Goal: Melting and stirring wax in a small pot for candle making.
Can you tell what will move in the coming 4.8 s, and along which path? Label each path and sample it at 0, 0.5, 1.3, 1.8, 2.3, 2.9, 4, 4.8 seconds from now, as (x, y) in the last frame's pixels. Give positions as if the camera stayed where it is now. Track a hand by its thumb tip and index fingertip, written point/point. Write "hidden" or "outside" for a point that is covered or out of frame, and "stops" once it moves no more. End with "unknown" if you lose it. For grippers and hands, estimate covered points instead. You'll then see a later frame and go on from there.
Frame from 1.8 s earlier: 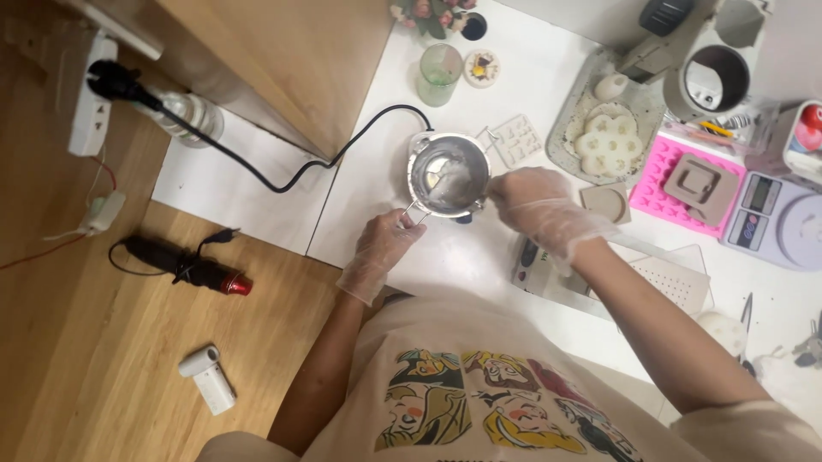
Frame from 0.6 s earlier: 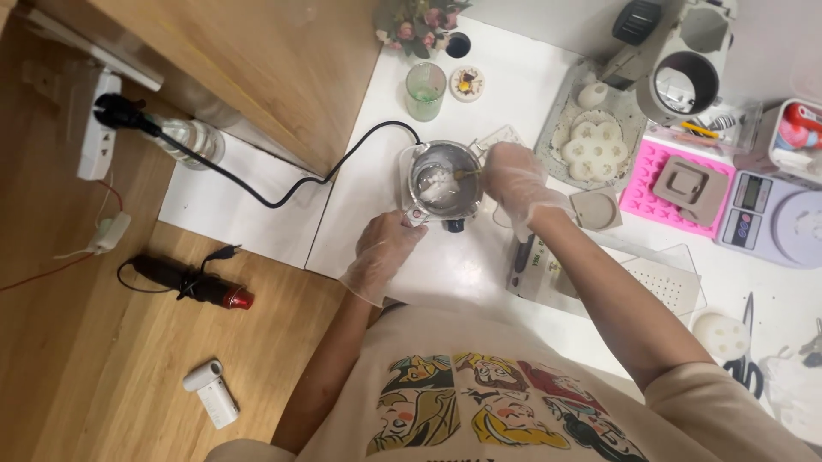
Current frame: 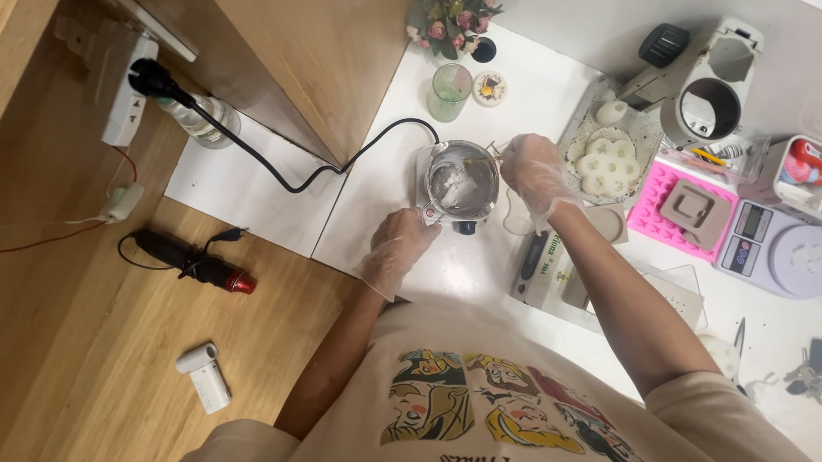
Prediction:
right hand: (514, 158)/(510, 166) (497, 150)/(497, 153) (505, 155)/(506, 159) (502, 177)/(517, 180) (516, 172)/(524, 178) (520, 158)/(526, 166) (509, 143)/(515, 147) (500, 135)/(505, 133)

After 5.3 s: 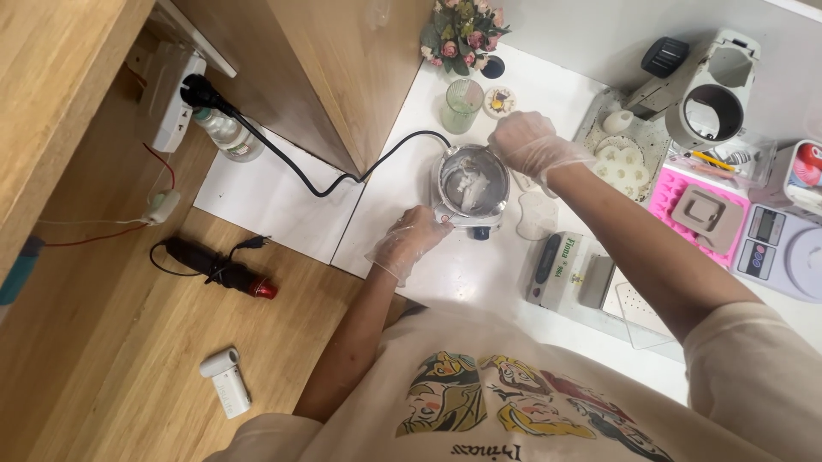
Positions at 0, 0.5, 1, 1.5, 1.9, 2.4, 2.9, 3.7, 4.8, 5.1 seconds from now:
thin stirring spoon: (479, 155) (484, 158) (479, 159) (476, 158) (476, 157) (476, 161) (468, 165) (480, 171) stops
right hand: (499, 143)/(509, 147) (510, 164)/(518, 167) (506, 152)/(511, 156) (500, 147)/(502, 149) (496, 149)/(501, 152) (494, 152)/(500, 155) (491, 157)/(493, 157) (498, 174)/(502, 170) (488, 174)/(486, 170) (494, 181)/(494, 176)

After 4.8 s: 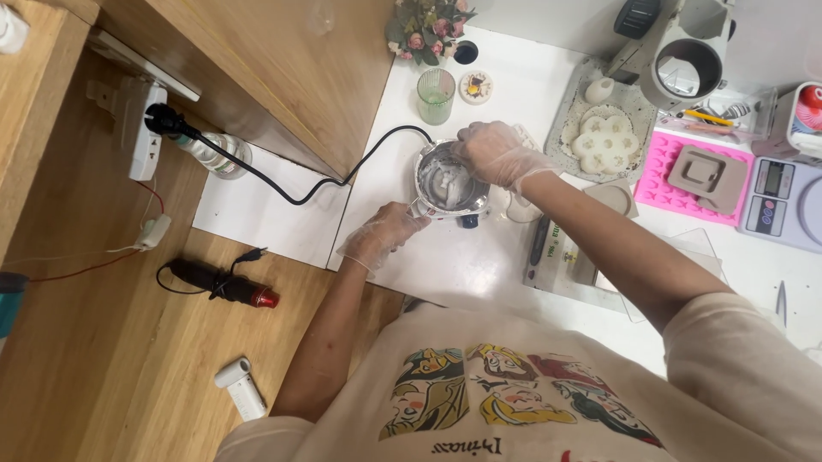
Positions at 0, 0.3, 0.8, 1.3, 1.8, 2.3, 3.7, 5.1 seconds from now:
thin stirring spoon: (451, 159) (455, 158) (458, 163) (463, 165) (460, 164) (459, 166) (457, 169) (467, 172)
left hand: (430, 219)/(413, 228) (430, 219)/(414, 223) (430, 223)/(410, 222) (430, 221)/(411, 223) (432, 221)/(412, 223) (431, 221)/(413, 220) (432, 233)/(410, 219) (421, 239)/(401, 224)
right hand: (463, 159)/(461, 154) (470, 165)/(469, 160) (467, 171)/(461, 165) (471, 167)/(477, 165) (466, 161)/(469, 160) (465, 167)/(464, 166) (460, 176)/(461, 171) (474, 190)/(471, 179)

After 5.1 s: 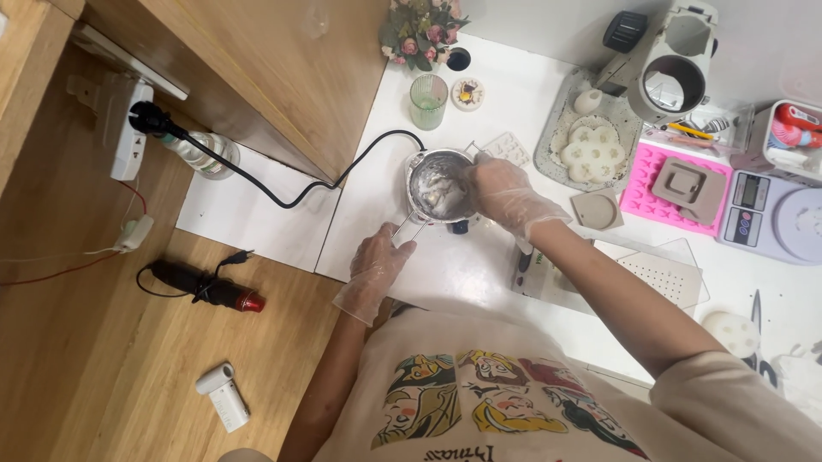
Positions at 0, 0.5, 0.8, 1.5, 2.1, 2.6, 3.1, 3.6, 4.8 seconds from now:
white rectangular multi-cavity mold: (507, 150) (507, 150) (507, 150) (507, 150) (507, 150) (507, 150) (507, 150) (507, 150) (531, 144)
left hand: (414, 245)/(394, 229) (411, 243)/(398, 228) (411, 242)/(399, 227) (411, 241)/(399, 227) (411, 242)/(398, 227) (415, 242)/(395, 228) (359, 253)/(350, 244) (456, 238)/(473, 245) (524, 160)/(513, 120)
right hand: (467, 197)/(463, 185) (451, 177)/(454, 168) (456, 181)/(447, 168) (473, 182)/(477, 174) (469, 204)/(477, 192) (486, 208)/(501, 167) (570, 240)/(586, 216) (594, 339)/(609, 319) (772, 360)/(755, 343)

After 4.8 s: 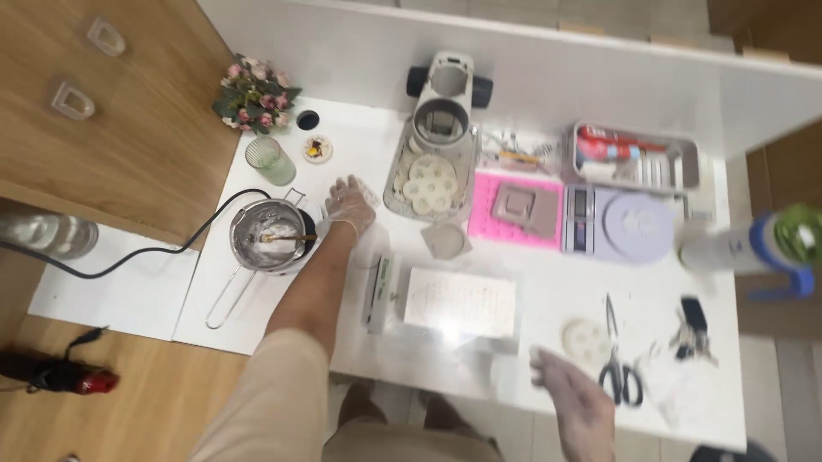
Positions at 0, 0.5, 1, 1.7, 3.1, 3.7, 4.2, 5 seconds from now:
white rectangular multi-cavity mold: (360, 195) (297, 241) (152, 346) outside outside stops
white flat rounded mold: (364, 254) (364, 254) (364, 254) (364, 254) (364, 254) (364, 254) (363, 242) (166, 141)
left hand: (363, 210)/(347, 176) (389, 168)/(379, 165) outside outside outside outside outside outside

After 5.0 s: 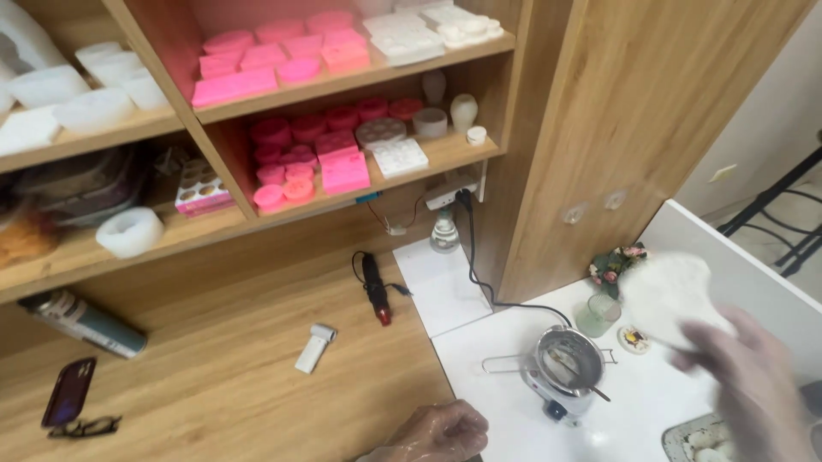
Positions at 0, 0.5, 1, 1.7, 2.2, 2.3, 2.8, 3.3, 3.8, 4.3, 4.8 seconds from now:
white flat rounded mold: (668, 298) (442, 142) (425, 133) (402, 130) (398, 129) stops
left hand: (480, 435)/(478, 436) (341, 371)/(350, 365) (348, 354)/(361, 344) (358, 347)/(361, 347) (350, 353)/(352, 352) (354, 358)/(354, 355) (365, 363)/(365, 357) (363, 370)/(364, 362) (350, 356)/(350, 353) stops
right hand: (694, 328)/(690, 319) (456, 150)/(456, 151) (448, 142)/(446, 152) (426, 124)/(447, 132) (433, 115)/(439, 104) (442, 118)/(446, 98) (442, 90)/(451, 59) (461, 121)/(451, 115) (469, 129)/(474, 129) (474, 126)/(468, 124) (451, 114)/(453, 109)

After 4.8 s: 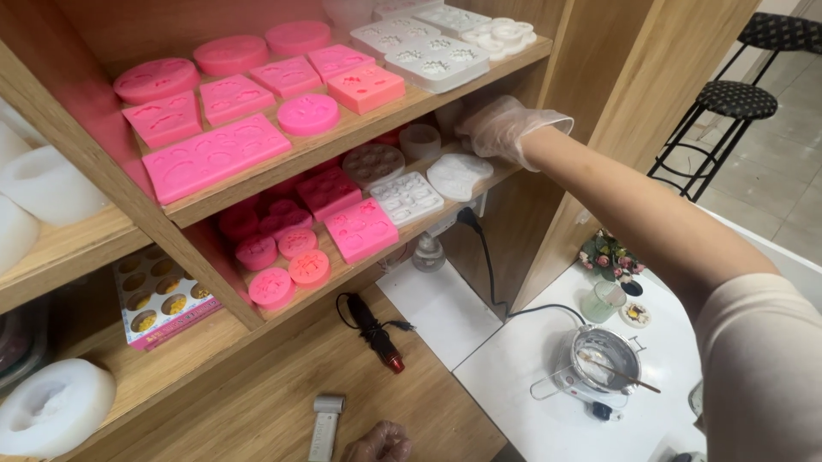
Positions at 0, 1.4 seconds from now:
left hand: (408, 436)/(404, 438) outside
right hand: (468, 141)/(463, 133) outside

